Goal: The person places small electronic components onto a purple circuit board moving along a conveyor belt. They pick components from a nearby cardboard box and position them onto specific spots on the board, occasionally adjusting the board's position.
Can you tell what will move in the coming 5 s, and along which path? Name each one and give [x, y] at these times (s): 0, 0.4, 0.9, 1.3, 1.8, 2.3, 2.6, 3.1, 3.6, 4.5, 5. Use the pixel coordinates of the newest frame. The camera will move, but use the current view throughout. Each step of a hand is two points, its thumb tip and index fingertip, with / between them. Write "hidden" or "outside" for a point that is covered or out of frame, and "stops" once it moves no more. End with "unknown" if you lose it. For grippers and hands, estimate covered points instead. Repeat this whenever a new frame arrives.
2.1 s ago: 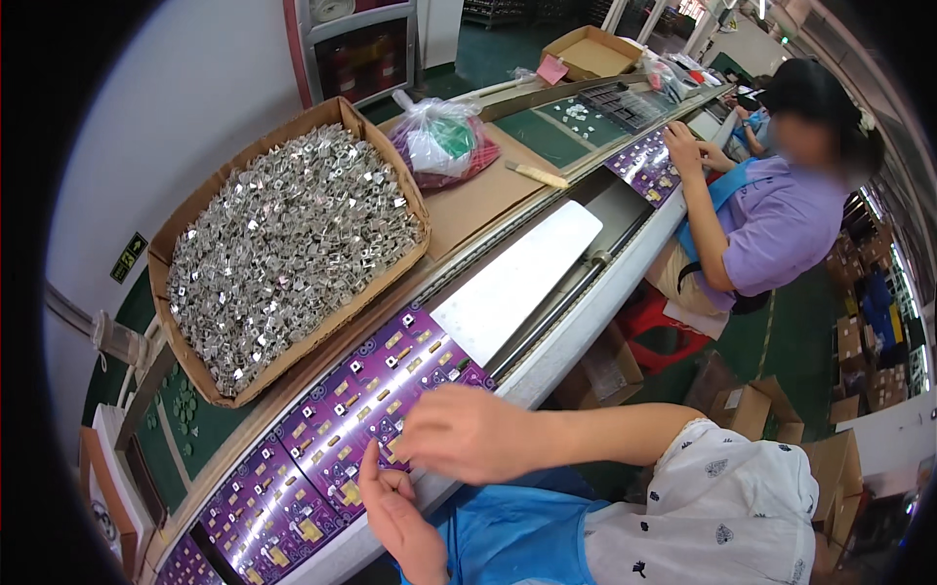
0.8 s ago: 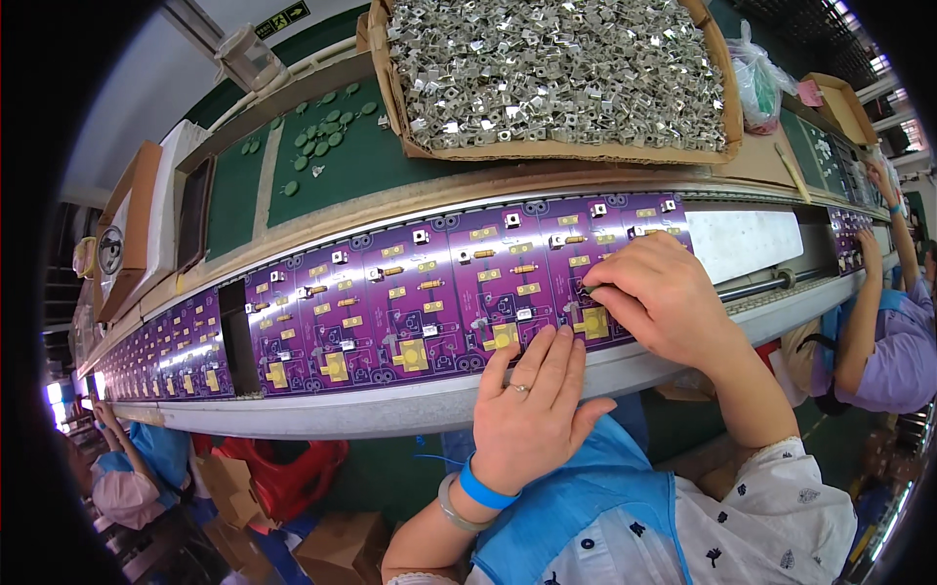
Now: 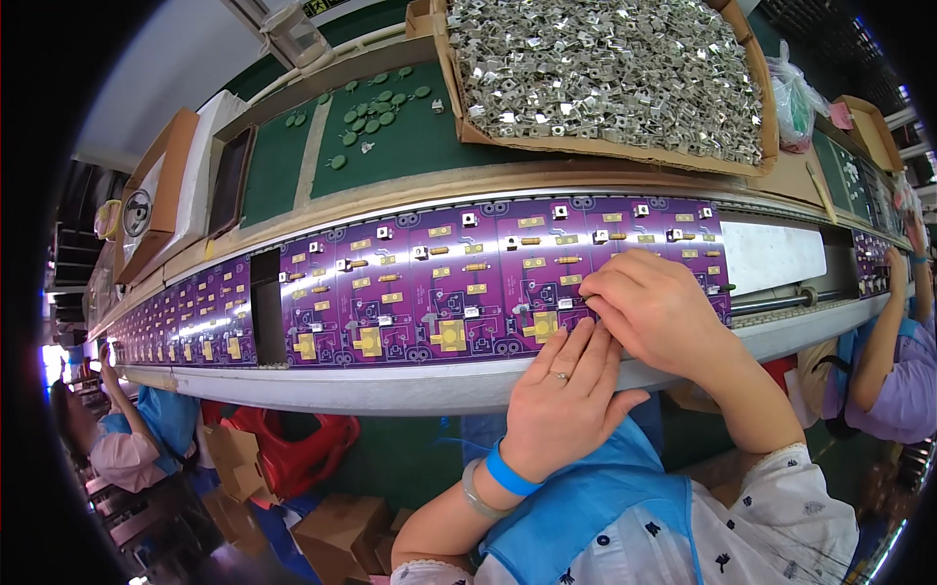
green disc component: hidden hidden hidden hidden hidden hidden hidden [438, 225] [506, 295] [491, 303] [489, 303]
green disc component: hidden hidden hidden hidden hidden hidden hidden [365, 262] [509, 383] [518, 381] [523, 381]
left hand: [642, 389]/[614, 340] [644, 391]/[613, 346] [648, 384]/[621, 335] [649, 383]/[621, 342] [568, 375]/[552, 327] [344, 166]/[330, 158] [339, 154]/[330, 157] [367, 271]/[366, 250] [494, 380]/[497, 372] [499, 378]/[499, 373] [505, 379]/[502, 375]
right hand: [600, 306]/[595, 290] [593, 301]/[588, 290] [598, 297]/[593, 285] [601, 295]/[598, 284] [573, 246]/[570, 232] [398, 124]/[393, 121] [392, 118]/[388, 114] [459, 226]/[444, 213] [519, 299]/[508, 284] [507, 306]/[502, 291] [503, 306]/[507, 294]

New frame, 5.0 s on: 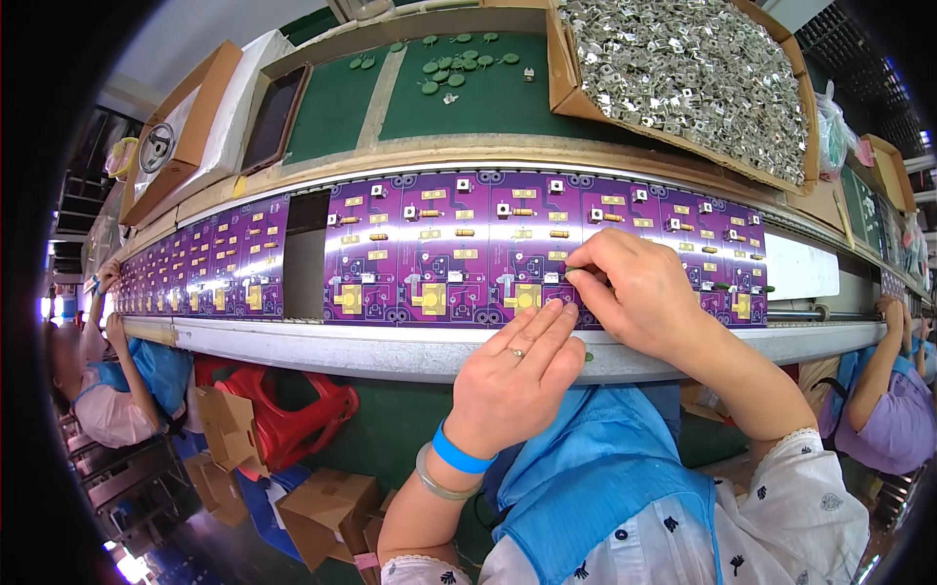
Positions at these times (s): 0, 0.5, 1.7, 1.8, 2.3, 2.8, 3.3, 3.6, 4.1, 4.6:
purple circuit board panel: [684, 252] [684, 252] [684, 252] [684, 252] [684, 252] [684, 252] [684, 252] [691, 244] [729, 252] [723, 255]
purple circuit board panel: [451, 249] [451, 249] [451, 249] [451, 249] [451, 249] [451, 249] [451, 249] [455, 243] [498, 239] [518, 245]
green disc component: [571, 271] [567, 272] hidden hidden hidden hidden hidden [637, 275] stops
green disc component: [587, 355] [587, 352] [502, 259] [503, 260] [504, 257] [499, 258] [498, 261] [558, 263] stops
left hand: [570, 352]/[568, 347] [570, 352]/[566, 345] [508, 341]/[491, 315] [509, 341]/[493, 315] [512, 339]/[495, 313] [512, 339]/[495, 313] [510, 337]/[495, 312] [511, 339]/[494, 314] [555, 349]/[535, 319] [496, 342]/[470, 311]
right hand: [576, 278]/[583, 266] [571, 283]/[574, 268] [491, 271]/[490, 259] [489, 272]/[490, 260] [489, 269]/[493, 259] [483, 269]/[489, 260] [482, 273]/[490, 262] [474, 214]/[485, 201] [477, 78]/[466, 71] [454, 198]/[438, 181]

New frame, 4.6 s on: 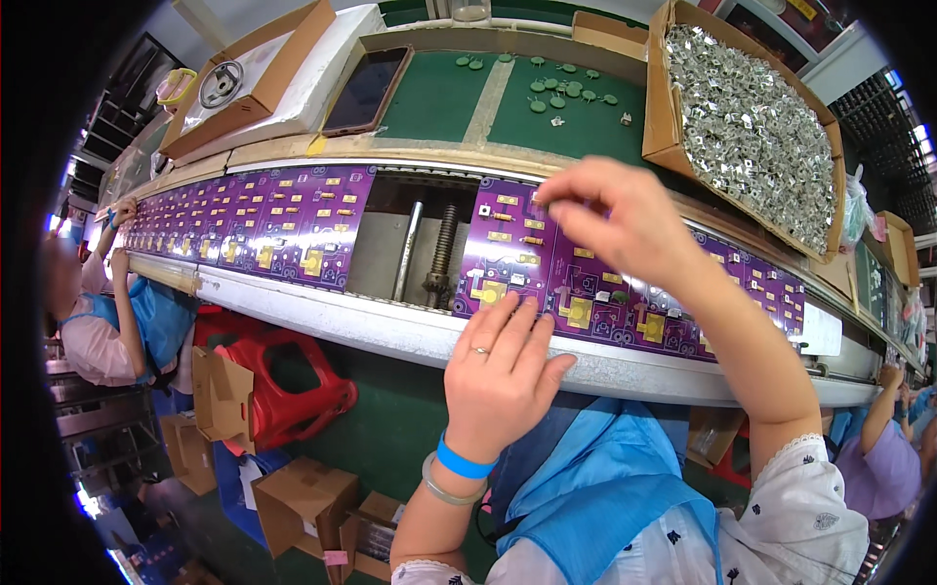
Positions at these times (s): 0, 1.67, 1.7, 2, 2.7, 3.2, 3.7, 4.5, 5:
purple circuit board panel: [758, 304] [755, 308] [755, 308] [755, 308] [782, 330] [786, 333] [795, 333] [782, 362] [782, 362]
purple circuit board panel: [589, 268] [588, 258] [588, 258] [588, 258] [622, 266] [624, 271] [633, 278] [637, 266] [706, 292]
green disc component: [543, 208] [531, 279] [532, 279] [534, 271] stops
left hand: [564, 352]/[546, 319] [559, 347]/[549, 318] [559, 346]/[550, 318] [544, 346]/[539, 321] [487, 281]/[488, 261] [475, 279]/[483, 263] [486, 286]/[492, 269] [524, 240]/[526, 269] [647, 265]/[630, 300]
right hand: [563, 212]/[546, 193] [538, 286]/[541, 273] [538, 286]/[542, 274] [565, 324]/[561, 279] [513, 453]/[508, 444] [622, 402]/[648, 371] [645, 377]/[673, 354] [448, 315]/[455, 309] [444, 310]/[448, 301]

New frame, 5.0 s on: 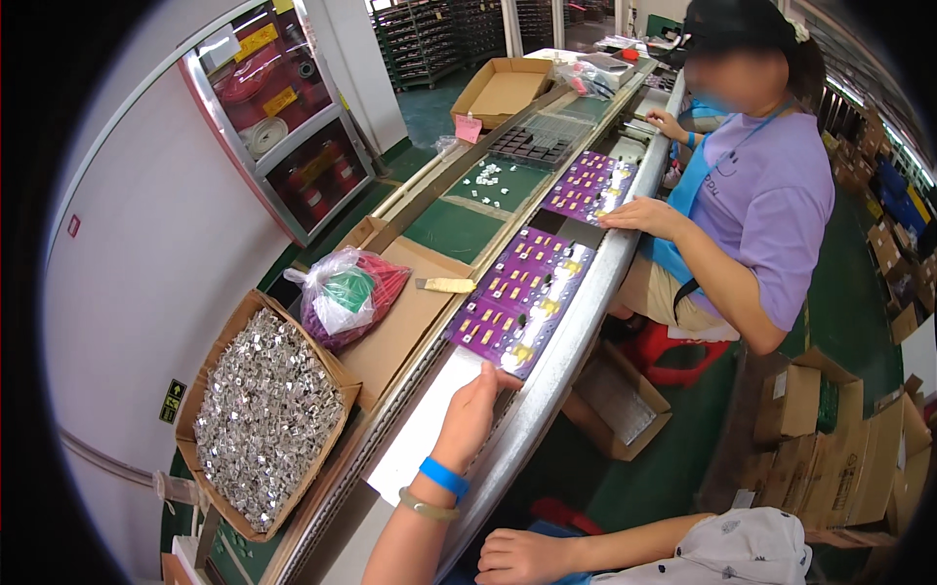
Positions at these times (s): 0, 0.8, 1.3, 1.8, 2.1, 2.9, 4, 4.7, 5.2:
purple circuit board panel: [521, 300] [592, 148] stops
purple circuit board panel: outside outside outside outside outside [436, 466] [522, 307] [528, 297] [528, 297]
purple circuit board panel: hidden hidden hidden hidden hidden outside [422, 479] [413, 448] [413, 448]
left hand: [484, 361]/[520, 387] [498, 416]/[493, 383] unknown
right hand: [491, 584]/[482, 578] [652, 393]/[644, 388] [567, 426]/[559, 426] [569, 419]/[564, 417] [570, 427]/[568, 424] [535, 372]/[524, 362] [580, 260]/[578, 256] [519, 384]/[505, 375] [342, 337]/[335, 341]

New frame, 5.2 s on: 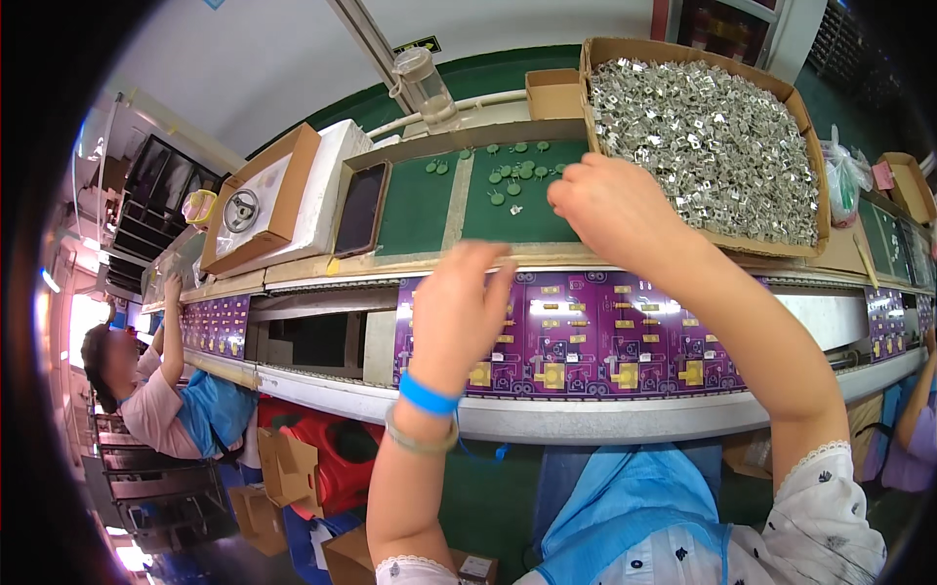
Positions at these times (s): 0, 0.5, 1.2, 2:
left hand: [508, 267]/[502, 252] [586, 185]/[581, 167] [664, 203]/[660, 190] [670, 177]/[667, 167]
right hand: [577, 211]/[571, 207] [669, 137]/[669, 131] [739, 200]/[732, 188] [747, 210]/[744, 200]

